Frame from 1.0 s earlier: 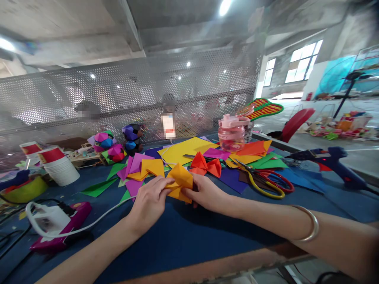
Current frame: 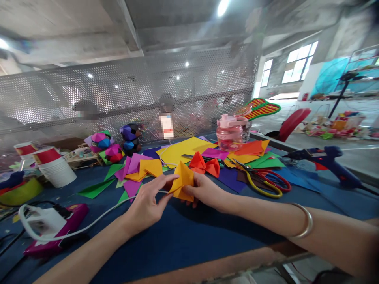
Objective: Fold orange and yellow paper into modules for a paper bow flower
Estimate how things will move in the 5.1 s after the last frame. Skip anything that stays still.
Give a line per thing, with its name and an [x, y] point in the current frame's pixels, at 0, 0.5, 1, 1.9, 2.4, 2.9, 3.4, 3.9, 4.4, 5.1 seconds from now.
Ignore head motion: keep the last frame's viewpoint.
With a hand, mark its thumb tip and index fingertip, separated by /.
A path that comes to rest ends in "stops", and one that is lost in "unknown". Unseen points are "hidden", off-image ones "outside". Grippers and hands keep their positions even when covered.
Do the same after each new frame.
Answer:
small yellow-orange origami module: [183, 181] [180, 186] [179, 190] [179, 188] [179, 189] [180, 197] [176, 191] [173, 191] [168, 191] [169, 189]
left hand: [171, 191]/[178, 177] [168, 188]/[177, 184] [169, 186]/[175, 185] [166, 192]/[176, 189] [169, 188]/[170, 194] [168, 190]/[170, 196] [167, 194]/[172, 195] [177, 190]/[175, 192] [171, 187]/[168, 191] [181, 193]/[175, 185]
right hand: [182, 189]/[179, 189] [186, 193]/[181, 190] [187, 195]/[183, 196] [180, 193]/[185, 195] [188, 196]/[185, 198] [184, 196]/[184, 202] [181, 195]/[175, 188] [180, 188]/[182, 193] [178, 192]/[178, 193] [183, 186]/[182, 191]

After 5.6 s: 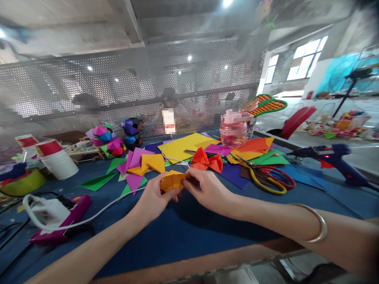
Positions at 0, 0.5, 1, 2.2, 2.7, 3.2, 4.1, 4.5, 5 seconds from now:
small yellow-orange origami module: [172, 182] [173, 188] [170, 188] [177, 190] [177, 188] [177, 190] [179, 176] [178, 175] [184, 156]
left hand: [184, 188]/[180, 182] [178, 182]/[176, 180] [177, 181]/[178, 182] [177, 195]/[182, 194] [168, 194]/[177, 188] [170, 191]/[176, 194] [173, 185]/[169, 184] stops
right hand: [185, 182]/[186, 187] [184, 184]/[183, 186] [181, 193]/[179, 195] [185, 192]/[179, 182] [186, 194]/[189, 201] [186, 198]/[190, 200] [187, 180]/[186, 185] [187, 179]/[189, 186] [193, 162]/[197, 168]

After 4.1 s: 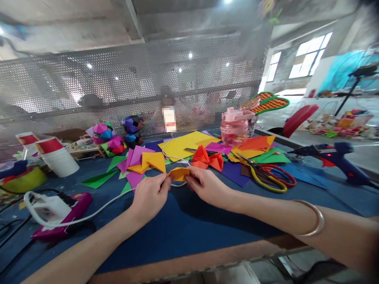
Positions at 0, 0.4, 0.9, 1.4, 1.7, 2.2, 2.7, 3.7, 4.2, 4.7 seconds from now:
small yellow-orange origami module: [179, 174] [178, 173] [184, 154] [188, 156] [188, 156] [188, 156] [188, 156] [188, 156] [188, 156] hidden
creased yellow-orange paper square: [155, 160] [155, 160] [155, 160] [155, 160] [155, 160] [156, 161] [163, 160] [168, 174] [173, 171] [173, 180]
left hand: [173, 182]/[169, 182] [175, 182]/[171, 181] [173, 181]/[170, 179] [173, 181]/[169, 178] [157, 167]/[155, 161] [162, 168]/[163, 161] [162, 162]/[159, 160] [162, 160]/[170, 158] [164, 165]/[167, 158] [168, 172]/[171, 167]
right hand: [187, 178]/[186, 183] [187, 176]/[188, 184] [193, 160]/[197, 166] [198, 155]/[205, 162] [197, 160]/[194, 162] [194, 168]/[184, 161] [189, 169]/[184, 158] [180, 189]/[173, 165] [187, 169]/[183, 176] [197, 174]/[179, 162]

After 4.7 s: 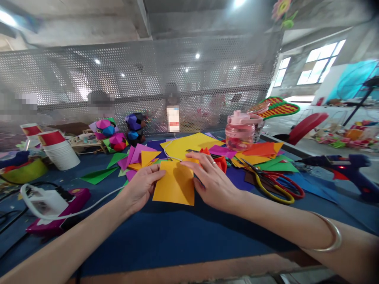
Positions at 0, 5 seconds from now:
creased yellow-orange paper square: [175, 182] [185, 200]
left hand: [169, 173]/[172, 168] [176, 211]/[187, 215]
right hand: [199, 178]/[182, 164] [192, 197]/[198, 203]

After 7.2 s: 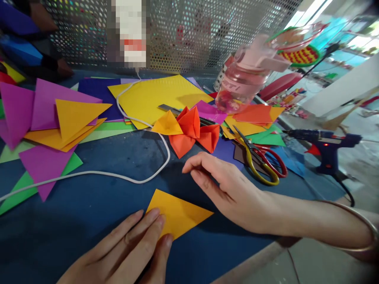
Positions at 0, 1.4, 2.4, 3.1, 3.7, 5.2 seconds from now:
creased yellow-orange paper square: hidden [149, 231] [145, 231] [133, 194] [163, 217] [152, 215]
right hand: [194, 176]/[184, 178] [151, 236]/[184, 256] [162, 245]/[151, 240] [170, 186]/[176, 177] [174, 208]/[158, 190] [159, 227]/[160, 209]

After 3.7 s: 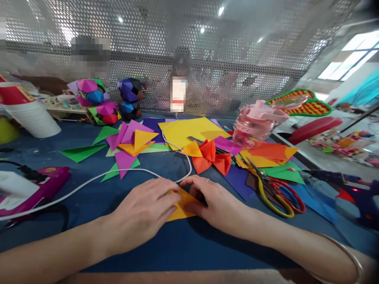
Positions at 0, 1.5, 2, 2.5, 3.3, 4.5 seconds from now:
creased yellow-orange paper square: [183, 205] [176, 203] [179, 204] [178, 205] [177, 205] [175, 221]
left hand: [173, 203]/[181, 202] [156, 248]/[170, 222] [148, 251]/[167, 223] [137, 253]/[157, 226] [129, 252]/[150, 226] [168, 186]/[178, 185]
right hand: [191, 205]/[182, 188] [179, 214]/[182, 200] [202, 209]/[196, 192] [208, 205]/[200, 192] [208, 200]/[199, 195] [193, 209]/[185, 194]

